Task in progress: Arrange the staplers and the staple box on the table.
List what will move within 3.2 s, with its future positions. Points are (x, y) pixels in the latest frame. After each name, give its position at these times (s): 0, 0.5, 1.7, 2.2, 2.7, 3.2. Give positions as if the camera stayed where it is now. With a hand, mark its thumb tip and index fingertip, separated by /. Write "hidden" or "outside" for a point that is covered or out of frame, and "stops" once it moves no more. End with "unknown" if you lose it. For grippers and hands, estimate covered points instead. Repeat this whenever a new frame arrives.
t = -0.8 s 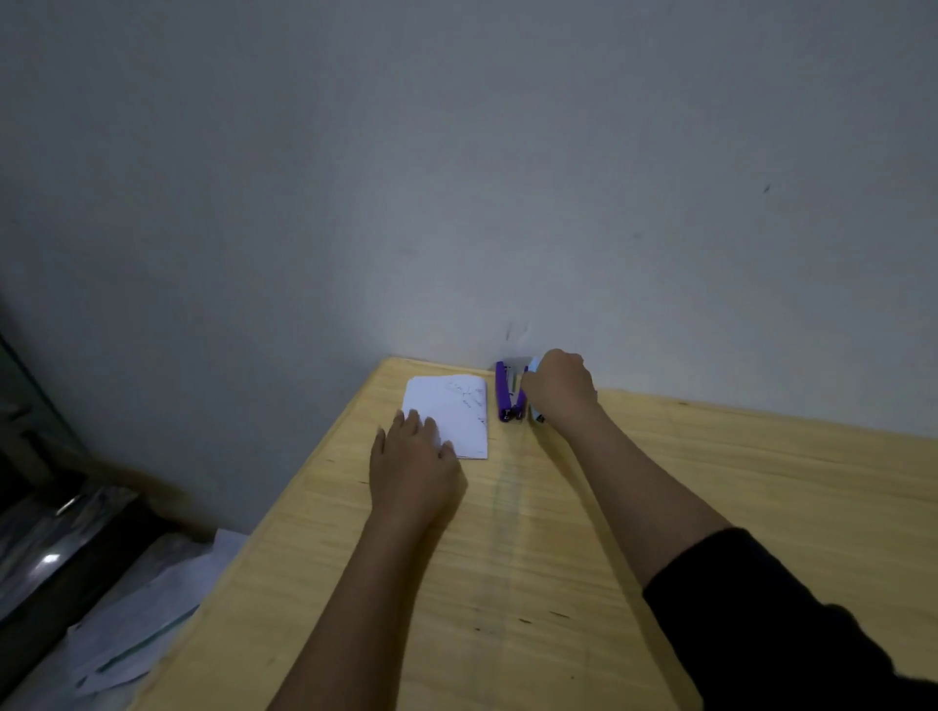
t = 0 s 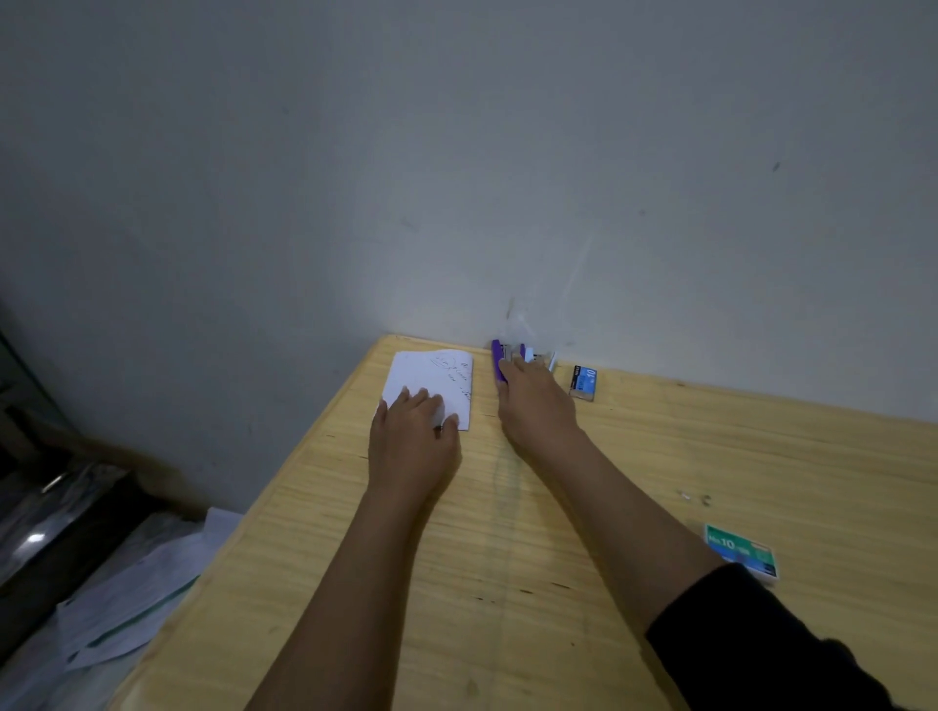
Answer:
green staple box: (742, 553) (742, 553) (669, 422) (612, 388) stops
left hand: (449, 411)/(437, 388) (458, 414)/(443, 391) (588, 440)/(570, 406) stops
right hand: (504, 376)/(505, 351) (547, 387)/(542, 366) (656, 423)/(672, 414) (604, 395)/(614, 375) (593, 385)/(603, 363) (669, 416)/(665, 402)

